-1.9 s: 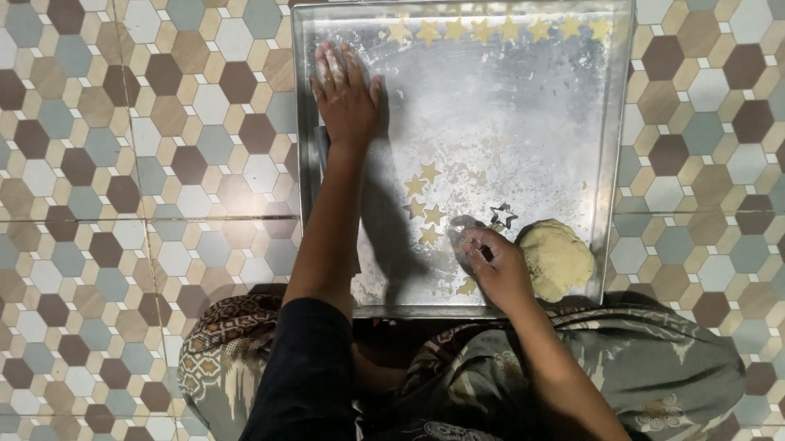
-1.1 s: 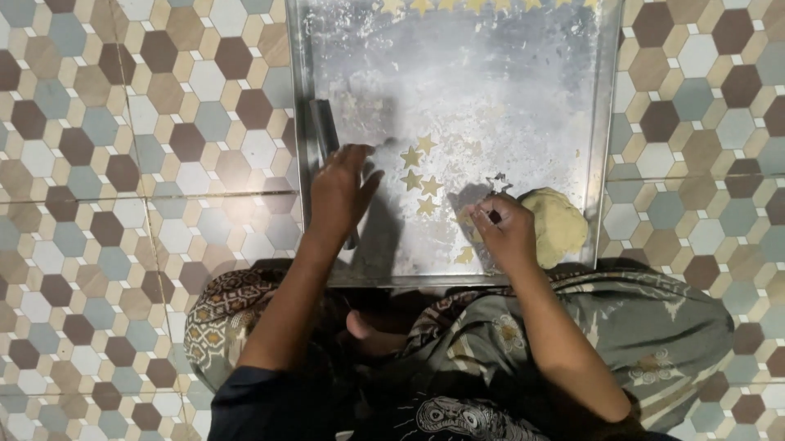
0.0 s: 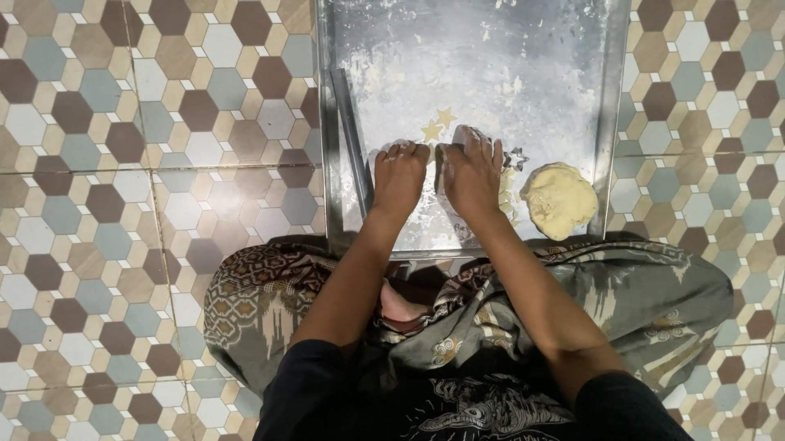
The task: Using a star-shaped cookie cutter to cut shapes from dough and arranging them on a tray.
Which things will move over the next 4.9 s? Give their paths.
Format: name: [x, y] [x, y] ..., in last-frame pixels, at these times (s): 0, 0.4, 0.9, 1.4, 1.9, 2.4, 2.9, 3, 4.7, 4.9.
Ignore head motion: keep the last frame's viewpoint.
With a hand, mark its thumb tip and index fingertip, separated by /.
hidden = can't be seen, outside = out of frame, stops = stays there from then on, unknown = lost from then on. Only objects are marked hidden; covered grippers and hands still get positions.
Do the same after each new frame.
left hand: [421, 158]/[423, 156] [421, 160]/[422, 157] [422, 164]/[422, 151] [416, 154]/[413, 148] [418, 146]/[413, 135] [416, 145]/[413, 133] [416, 143]/[413, 132] [416, 143]/[413, 132] [393, 118]/[382, 98] [395, 76]/[381, 51]
right hand: [449, 165]/[443, 150] [446, 163]/[445, 151] [440, 160]/[445, 150] [439, 158]/[445, 152] [443, 157]/[447, 150] [443, 154]/[446, 151] [442, 161]/[449, 148] [442, 160]/[446, 149] [720, 295]/[778, 246] [687, 184]/[646, 156]

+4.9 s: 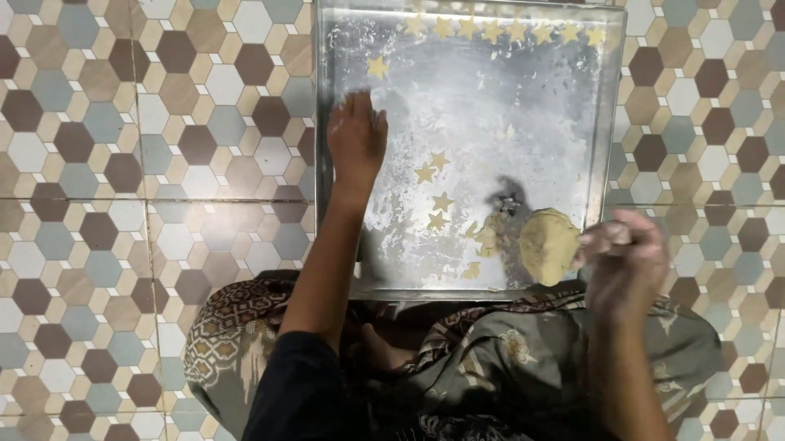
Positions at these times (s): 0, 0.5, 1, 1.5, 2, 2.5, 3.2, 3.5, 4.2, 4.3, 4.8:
star-shaped dough piece: [377, 66] [388, 54] [389, 29] stops
small thin metal blade: [617, 241] [588, 235] [590, 233] [580, 234] hidden hidden [459, 207] hidden hidden hidden hidden
left hand: [380, 115]/[366, 91] [387, 65]/[376, 59] [393, 38]/[380, 27] [421, 167]/[416, 146] [413, 189]/[416, 171] [425, 211]/[418, 203] [385, 229]/[385, 218] [380, 208]/[383, 198] [388, 210]/[390, 201] stops
right hand: [657, 254]/[621, 218] [582, 240]/[586, 222] [579, 234]/[581, 218] [569, 226]/[570, 215] [451, 215]/[456, 200] [446, 215]/[449, 204] [448, 209]/[457, 197] [448, 214]/[455, 198] stops

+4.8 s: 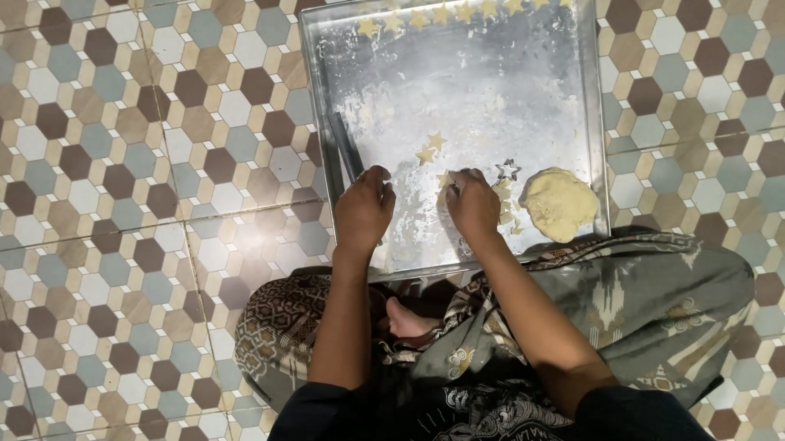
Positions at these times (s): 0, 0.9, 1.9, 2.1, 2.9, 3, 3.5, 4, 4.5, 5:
star-shaped dough piece: [444, 179] [444, 179] hidden hidden [442, 186] [447, 187] [448, 188] [446, 190] [378, 117] [332, 27]
small thin metal blade: hidden [453, 187] [453, 183] [451, 184] [463, 191] [465, 192] [474, 197] [473, 196] [492, 213] [483, 208]
left hand: [386, 188]/[388, 181] [384, 185]/[386, 177] [386, 186]/[387, 178] [387, 186]/[387, 177] [442, 201]/[443, 177] [444, 198]/[449, 186] [438, 195]/[440, 192] [438, 191]/[444, 185] [381, 122]/[377, 118] [341, 54]/[331, 40]
right hand: [452, 191]/[452, 178] [445, 190]/[452, 179] [445, 182]/[446, 177] [444, 186]/[445, 175] [454, 189]/[450, 186] [459, 187]/[452, 186] [449, 199]/[453, 193] [456, 193]/[450, 192] [479, 209]/[472, 197] [465, 211]/[459, 193]

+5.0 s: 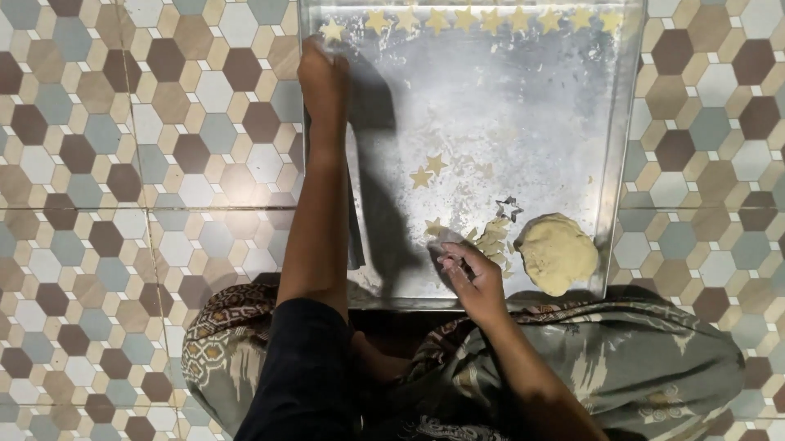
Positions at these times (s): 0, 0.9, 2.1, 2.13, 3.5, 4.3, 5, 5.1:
small thin metal blade: [466, 268] [456, 271] [481, 262] [479, 263] [450, 259] [445, 261] stops
left hand: [338, 63]/[328, 46] [352, 32]/[333, 31] [402, 244]/[398, 217] [401, 255]/[396, 226] [421, 254]/[427, 240] [436, 255]/[429, 251] [433, 251]/[430, 246] [427, 248]/[429, 243]
right hand: [446, 268]/[444, 246] [434, 269]/[430, 248] [467, 258]/[465, 247] [470, 259]/[467, 247] [451, 256]/[446, 253] [449, 253]/[443, 245] [443, 262]/[439, 246] [443, 258]/[437, 247]

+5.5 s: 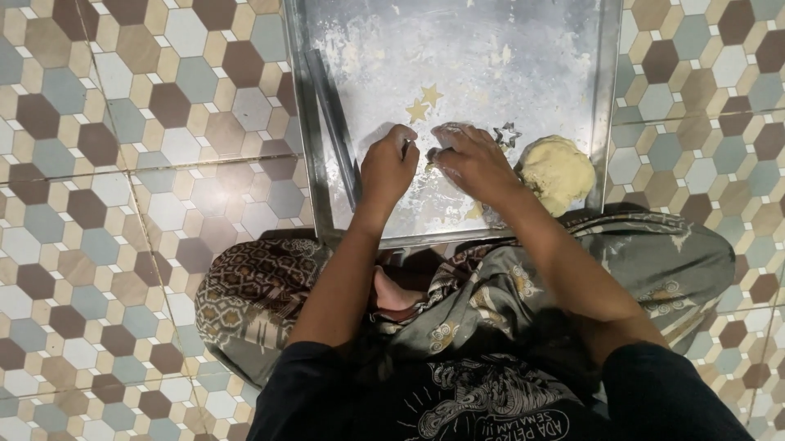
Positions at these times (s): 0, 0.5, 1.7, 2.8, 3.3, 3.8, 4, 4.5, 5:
star-shaped dough piece: hidden [427, 164] hidden [424, 149] [417, 136] [437, 157] [439, 152] [373, 54] outside
small thin metal blade: [434, 159] [434, 161] [435, 159] [485, 147] [480, 168] [469, 155] [472, 149] [493, 138] [481, 129]
left hand: [409, 147]/[413, 139] [431, 173]/[420, 157] [430, 164]/[424, 160] [424, 161]/[419, 154] [421, 143]/[415, 134] [437, 174]/[442, 159] [434, 165]/[439, 160] [372, 64]/[374, 67] [344, 19]/[349, 20]
right hand: [444, 165]/[439, 163] [437, 164]/[438, 158] [440, 166]/[435, 155] [462, 145]/[462, 134] [462, 164]/[458, 151] [446, 148]/[444, 145] [450, 139]/[446, 131] [483, 134]/[480, 123] [467, 134]/[466, 116]

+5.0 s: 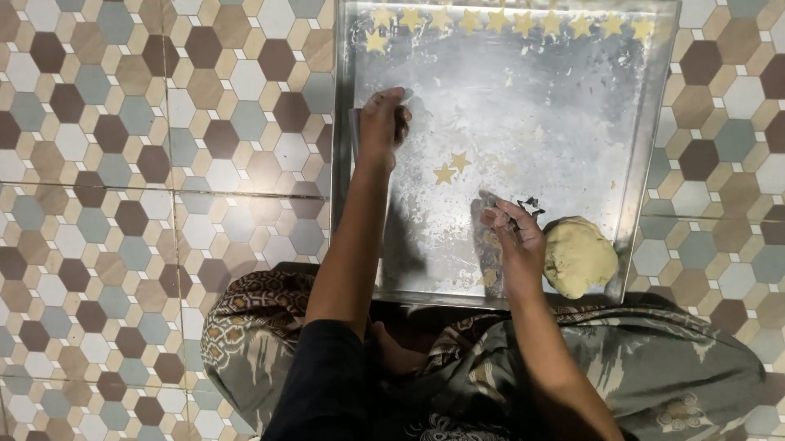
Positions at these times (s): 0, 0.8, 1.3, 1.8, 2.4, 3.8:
star-shaped dough piece: [375, 42] [381, 38] [380, 34] [363, 18] [362, 11] [373, 12]
left hand: [394, 93]/[399, 93] [379, 61]/[363, 33] [382, 50]/[370, 34] [379, 54]/[355, 33] [380, 48]/[362, 15] [377, 189]/[367, 185]

